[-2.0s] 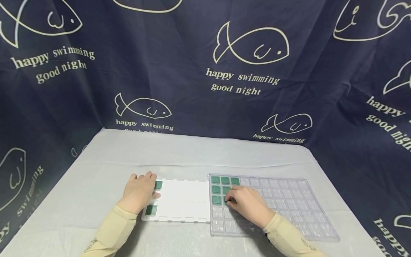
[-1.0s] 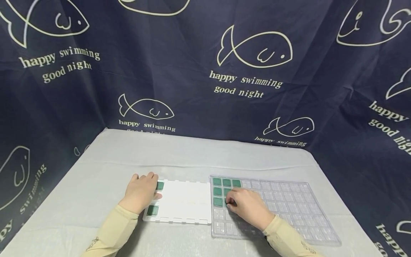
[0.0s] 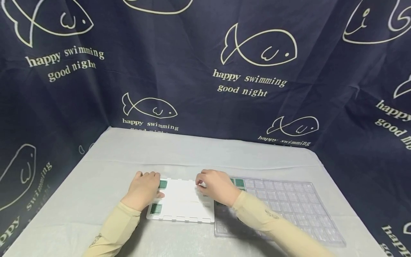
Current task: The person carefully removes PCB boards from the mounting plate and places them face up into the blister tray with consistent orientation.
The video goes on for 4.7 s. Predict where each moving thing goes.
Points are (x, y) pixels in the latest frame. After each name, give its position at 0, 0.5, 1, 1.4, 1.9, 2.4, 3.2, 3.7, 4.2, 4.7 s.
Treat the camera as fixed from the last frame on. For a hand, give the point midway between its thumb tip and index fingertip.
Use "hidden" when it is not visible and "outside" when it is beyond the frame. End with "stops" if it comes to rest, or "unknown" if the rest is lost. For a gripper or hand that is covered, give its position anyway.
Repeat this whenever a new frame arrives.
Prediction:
small green PCB board: (162, 184) (162, 184) (162, 184) (162, 184) (161, 185) (162, 186) (179, 186) (196, 187) (214, 188) (233, 195)
right hand: (201, 188) (175, 186) (165, 189) (165, 188) (166, 188) (167, 188) (183, 189) (198, 189) (215, 192) (235, 199)

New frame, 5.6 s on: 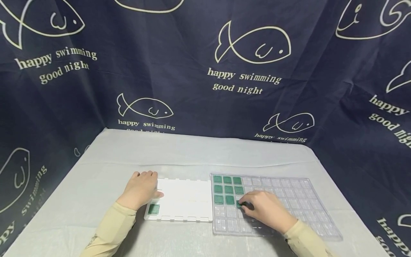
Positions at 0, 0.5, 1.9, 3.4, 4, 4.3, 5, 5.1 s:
right hand: (245, 206) (245, 203) (244, 204) (167, 215) (157, 210) stops

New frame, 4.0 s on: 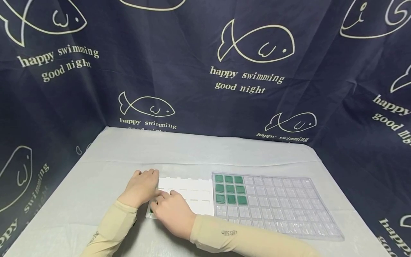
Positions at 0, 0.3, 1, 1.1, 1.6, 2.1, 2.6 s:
small green PCB board: (153, 208) (153, 208) (154, 212) (155, 212) (162, 215) (185, 208) (212, 207)
right hand: (159, 209) (158, 209) (159, 211) (159, 211) (168, 218) (187, 211) (212, 210)

